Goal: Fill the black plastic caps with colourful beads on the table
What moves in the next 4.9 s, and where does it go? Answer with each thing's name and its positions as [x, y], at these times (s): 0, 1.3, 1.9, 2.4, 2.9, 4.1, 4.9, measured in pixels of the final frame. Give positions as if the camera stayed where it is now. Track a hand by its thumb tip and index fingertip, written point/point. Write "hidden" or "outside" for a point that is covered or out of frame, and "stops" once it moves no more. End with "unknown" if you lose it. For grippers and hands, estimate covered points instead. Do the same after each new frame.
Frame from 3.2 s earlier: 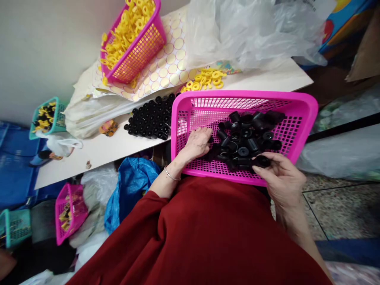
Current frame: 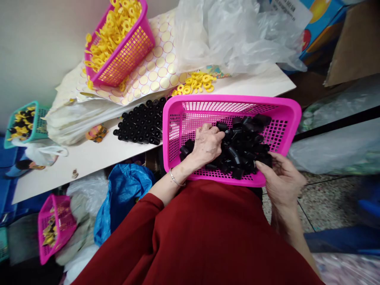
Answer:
black plastic cap: [264, 160] [256, 159] [246, 160] [159, 150] [119, 150] stops
left hand: [219, 140]/[221, 141] [243, 155]/[235, 145] [237, 160]/[250, 154] [162, 150]/[153, 142] [126, 144]/[121, 151] [238, 162]/[240, 163] [258, 178]/[258, 169]
right hand: [255, 161]/[267, 151] [244, 160]/[249, 146] [239, 163]/[240, 151] [258, 154]/[262, 146] [229, 173]/[240, 169] [264, 169]/[273, 161] [259, 170]/[269, 153]

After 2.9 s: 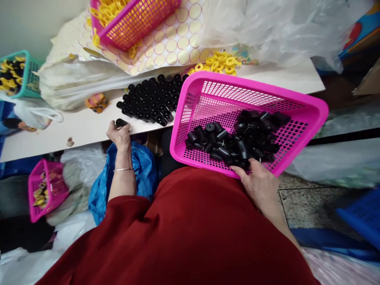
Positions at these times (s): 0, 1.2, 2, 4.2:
black plastic cap: hidden [280, 165] [281, 162] [131, 129]
left hand: [129, 118]/[123, 125] [244, 156]/[245, 157] [266, 173]/[267, 164] [138, 125]/[136, 126]
right hand: [234, 165]/[243, 163] [272, 166]/[281, 160] [269, 165]/[283, 151] [256, 149]/[257, 147]

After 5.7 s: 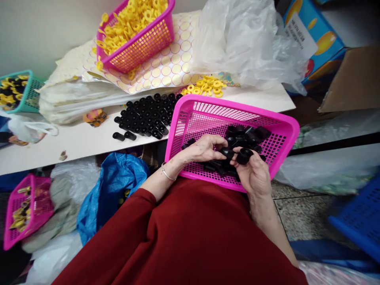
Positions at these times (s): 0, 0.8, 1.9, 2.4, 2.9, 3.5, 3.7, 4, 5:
black plastic cap: [244, 156] [245, 162] [228, 161] [102, 132] [106, 129] [111, 126] stops
black plastic tube: hidden hidden hidden hidden hidden [203, 144] [208, 149] [210, 152] hidden
left hand: [226, 156]/[226, 151] [230, 162]/[236, 158] [223, 163]/[229, 158] [108, 119]/[105, 128] [132, 110]/[125, 108] [201, 153]/[202, 151] [203, 149]/[204, 143] [206, 150]/[207, 146] [214, 150]/[215, 153]
right hand: [249, 155]/[242, 151] [236, 162]/[238, 153] [232, 165]/[234, 149] [247, 157]/[246, 155] [220, 155]/[214, 153] [225, 159]/[223, 151] [224, 164]/[227, 153] [223, 165]/[226, 153] [245, 165]/[251, 157]

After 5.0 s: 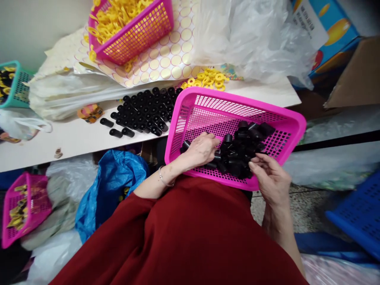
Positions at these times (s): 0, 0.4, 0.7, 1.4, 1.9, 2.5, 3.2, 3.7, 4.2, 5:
black plastic cap: hidden hidden [239, 172] [259, 162] [264, 161] [265, 158] [238, 155] [85, 134] [105, 132] [105, 132]
black plastic cap: hidden hidden hidden hidden hidden hidden hidden hidden [259, 152] [247, 160]
left hand: [216, 147]/[216, 150] [228, 140]/[229, 139] [227, 146]/[234, 141] [243, 163]/[249, 155] [246, 161]/[250, 153] [253, 166]/[252, 161] [241, 166]/[243, 153] [91, 132]/[85, 132] [104, 126]/[94, 126] [216, 149]/[225, 148]
right hand: [248, 162]/[254, 154] [231, 168]/[237, 165] [233, 172]/[236, 165] [249, 163]/[255, 154] [257, 164]/[265, 151] [270, 158]/[269, 150] [253, 154]/[243, 151] [241, 139]/[246, 133] [253, 154]/[259, 145] [237, 163]/[243, 153]

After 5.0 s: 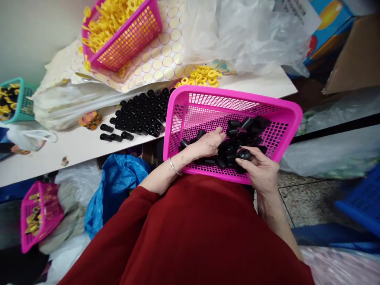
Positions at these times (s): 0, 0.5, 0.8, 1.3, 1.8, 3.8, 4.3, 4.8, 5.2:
black plastic cap: [244, 154] [248, 158] [265, 150] [254, 150] [265, 150] [242, 155] [124, 146] hidden hidden
black plastic tube: hidden [234, 147] [222, 135] hidden hidden hidden hidden hidden hidden
left hand: [214, 146]/[222, 144] [234, 148]/[233, 139] [221, 135]/[218, 131] [235, 126]/[234, 125] [261, 126]/[264, 122] [236, 164]/[245, 158] [131, 142]/[128, 142] [124, 135]/[120, 146] [155, 133]/[161, 139]
right hand: [235, 158]/[240, 147] [239, 160]/[242, 151] [256, 151]/[265, 142] [246, 151]/[253, 144] [257, 149]/[264, 144] [232, 157]/[237, 150] [228, 151]/[232, 145] [213, 144]/[216, 146] [199, 137]/[200, 130]

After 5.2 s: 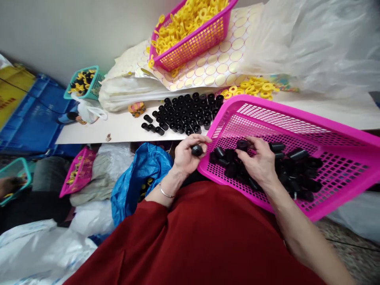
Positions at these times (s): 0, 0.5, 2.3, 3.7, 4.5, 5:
black plastic cap: [243, 146] [257, 167] hidden [173, 129] stops
black plastic cap: hidden hidden [277, 149] [289, 176] [271, 178] [289, 179]
black plastic tube: hidden hidden hidden [239, 153] [258, 160] [264, 172]
left hand: [199, 133]/[203, 140] [265, 149]/[251, 155] unknown
right hand: [237, 148]/[241, 141] [246, 169]/[249, 157] [270, 149]/[276, 144] [293, 178]/[282, 169] [261, 180]/[267, 175] [275, 180]/[296, 170]

